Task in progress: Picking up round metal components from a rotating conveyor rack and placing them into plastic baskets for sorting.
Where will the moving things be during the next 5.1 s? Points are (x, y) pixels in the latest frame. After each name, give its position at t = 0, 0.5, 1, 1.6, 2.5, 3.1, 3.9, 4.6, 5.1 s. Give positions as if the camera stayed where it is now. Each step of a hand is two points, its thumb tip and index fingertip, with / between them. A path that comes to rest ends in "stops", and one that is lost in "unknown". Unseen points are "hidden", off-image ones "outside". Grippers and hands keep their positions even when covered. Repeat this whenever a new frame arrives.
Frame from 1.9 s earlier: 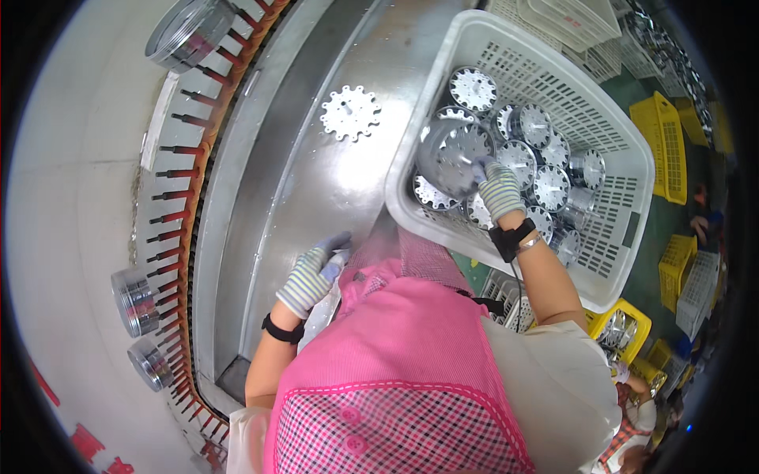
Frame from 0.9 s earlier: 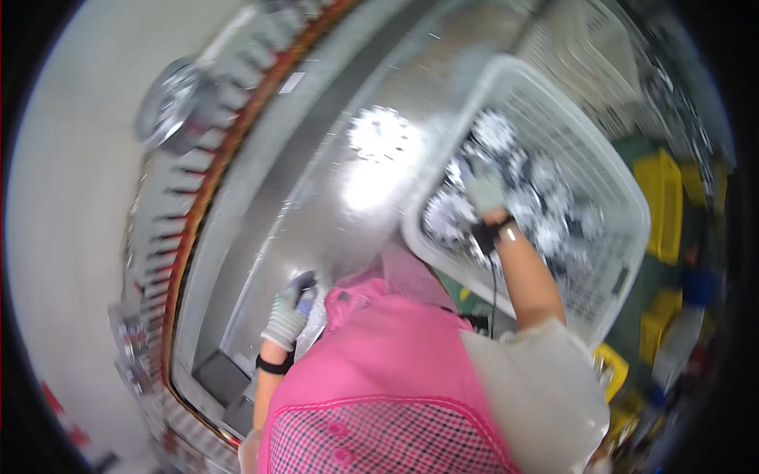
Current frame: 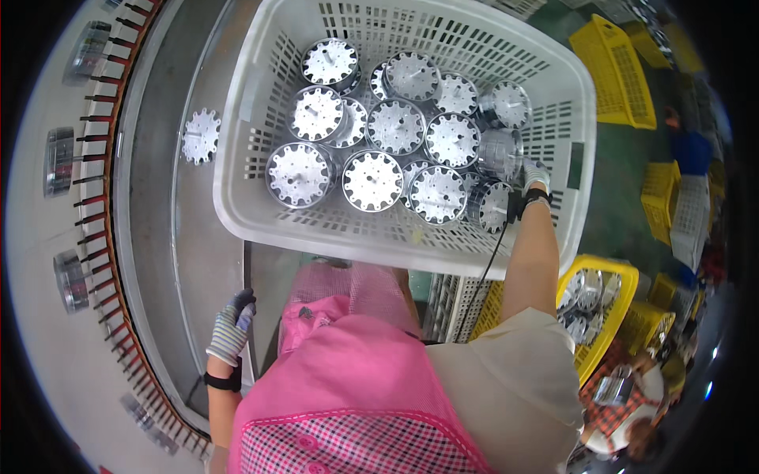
round chrome component on toothed disc: (500, 154) (499, 149) (499, 147) (483, 143) (373, 125) hidden hidden hidden hidden
round chrome component on toothed disc: hidden hidden (62, 104) (53, 221) (186, 156) (336, 62) hidden hidden hidden
round chrome component on toothed disc: hidden hidden hidden hidden hidden hidden (85, 135) (81, 165) (30, 212)
left hand: (248, 306)/(247, 290) (271, 295)/(270, 279) (234, 298)/(232, 286) (86, 225)/(78, 229) (214, 190)/(223, 173) (182, 263)/(183, 251) (212, 338)/(214, 333) (218, 331)/(214, 326) (224, 333)/(220, 326)
right hand: (522, 157)/(529, 161) (509, 140)/(515, 145) (498, 125)/(508, 125) (255, 172)/(241, 160) (204, 187)/(215, 176) (329, 56)/(336, 53) (89, 148)/(73, 146) (90, 197)/(75, 177) (54, 222)/(51, 219)

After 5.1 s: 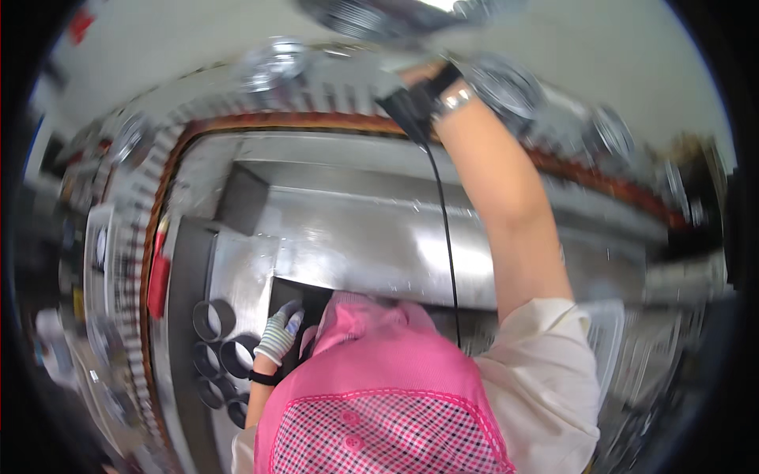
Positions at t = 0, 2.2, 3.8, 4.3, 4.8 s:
round chrome component on toothed disc: (385, 17) hidden (628, 321) stops
round chrome component on toothed disc: hidden (514, 40) (562, 396) hidden hidden
flat toothed metal disc: hidden hidden hidden (579, 144) (597, 127)
left hand: (297, 315)/(297, 304) (298, 283)/(298, 275) (458, 271)/(455, 263) (419, 266)/(417, 259) (337, 279)/(334, 272)
right hand: (400, 82)/(398, 72) (473, 79)/(471, 71) (561, 394)/(560, 396) (609, 276)/(614, 270) (577, 141)/(584, 132)

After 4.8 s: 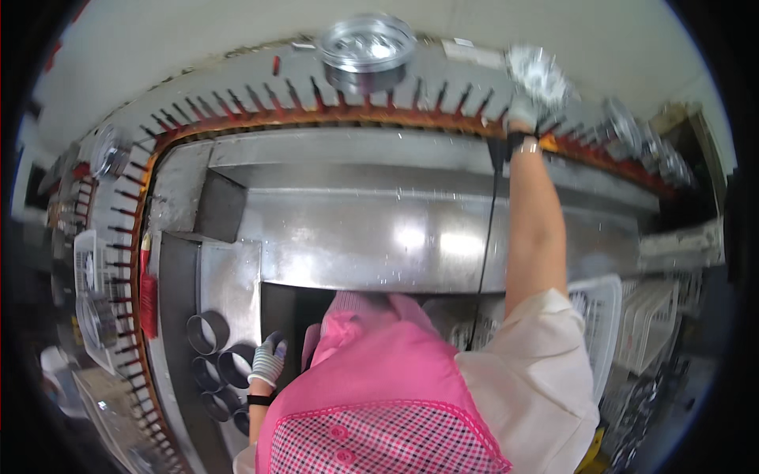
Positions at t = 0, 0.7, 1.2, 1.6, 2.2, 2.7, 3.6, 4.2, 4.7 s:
flat toothed metal disc: (536, 75) (496, 222) (575, 179) stops
round chrome component on toothed disc: (621, 127) (621, 127) (542, 85) (576, 49) (616, 323) (599, 299) stops
round chrome component on toothed disc: hidden hidden hidden hidden hidden hidden (568, 85) (649, 208) (564, 324)
left hand: (283, 342)/(279, 333) (327, 303)/(327, 291) (338, 322)/(331, 312) (359, 311)/(348, 305) (445, 242)/(447, 236) (465, 249)/(463, 240) (424, 303)/(407, 302) (466, 217)/(463, 211) (523, 225)/(523, 220)
right hand: (510, 102)/(519, 88) (517, 220)/(518, 217) (523, 107)/(536, 103) (562, 79)/(573, 75) (632, 312)/(633, 316) (585, 343)/(584, 343) (553, 103)/(564, 104) (659, 232)/(666, 229) (576, 335)/(575, 339)

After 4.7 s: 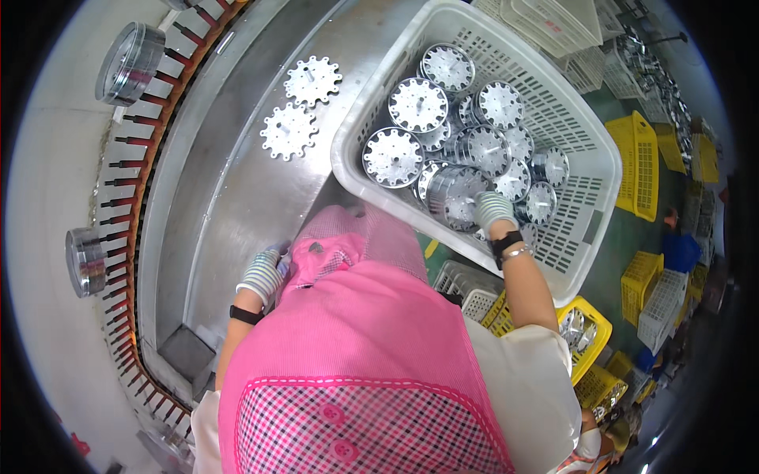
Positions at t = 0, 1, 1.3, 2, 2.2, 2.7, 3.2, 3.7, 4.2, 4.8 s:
round chrome component on toothed disc: (458, 196) hidden hidden (448, 124) stops
round chrome component on toothed disc: hidden outside outside (557, 130) (547, 149) (523, 124) hidden hidden hidden (531, 100)
round chrome component on toothed disc: hidden hidden hidden hidden hidden hidden hidden outside (360, 20) (563, 157)
left hand: (284, 258)/(285, 243) (300, 332)/(296, 331) (282, 309)/(281, 306) (268, 212)/(271, 201) (267, 210)/(270, 200) (252, 248)/(252, 240) (259, 222)/(261, 216) (261, 294)/(258, 292) (235, 262)/(234, 258) (270, 182)/(274, 172)
right hand: (473, 205)/(480, 203) (213, 33)/(221, 20) outside (564, 141)/(568, 137) (554, 146)/(556, 147) (530, 120)/(533, 121) (511, 47)/(511, 42) (194, 18)/(199, 3) unknown

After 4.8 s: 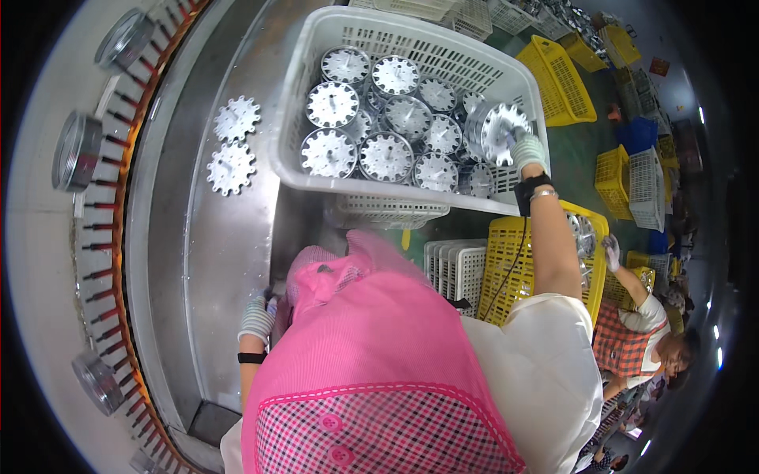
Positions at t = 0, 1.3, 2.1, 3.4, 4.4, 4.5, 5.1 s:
round chrome component on toothed disc: (498, 133) hidden hidden (448, 137) stops
round chrome component on toothed disc: hidden (103, 95) outside (465, 113) hidden hidden (457, 88)
round chrome component on toothed disc: hidden hidden hidden hidden (134, 43) (132, 35) outside
left hand: (272, 298)/(270, 287) (285, 347)/(279, 347) (236, 302)/(233, 295) (304, 264)/(294, 265) (282, 361)/(282, 361) (279, 361)/(278, 360) (249, 270)/(246, 262)
right hand: (509, 135)/(516, 132) (140, 108)/(138, 97) outside (469, 108)/(471, 105) (147, 67)/(146, 50) (152, 66)/(146, 51) outside

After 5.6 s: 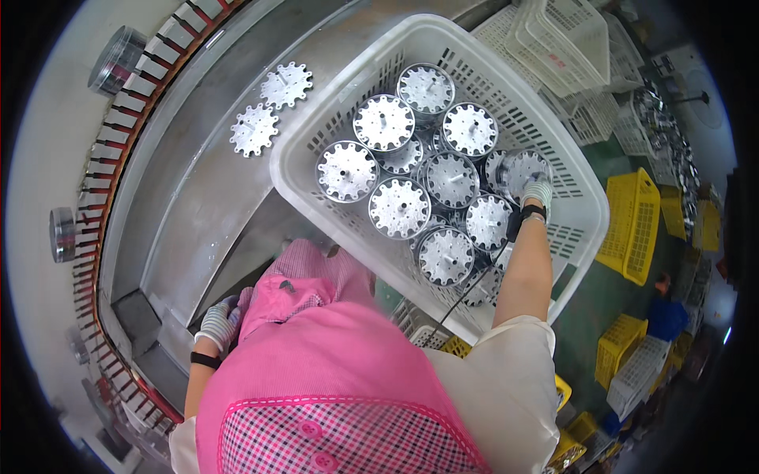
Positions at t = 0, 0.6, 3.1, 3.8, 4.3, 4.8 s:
round chrome component on toothed disc: hidden hidden hidden (143, 43) hidden (503, 104)
left hand: (237, 308)/(236, 299) (231, 307)/(231, 299) (243, 297)/(240, 288) (228, 332)/(228, 329) (219, 319)/(222, 316) (230, 257)/(233, 247)
right hand: (534, 178)/(536, 177) (434, 60)/(434, 54) (573, 161)/(572, 159) (153, 79)/(161, 67) outside (515, 133)/(532, 134)

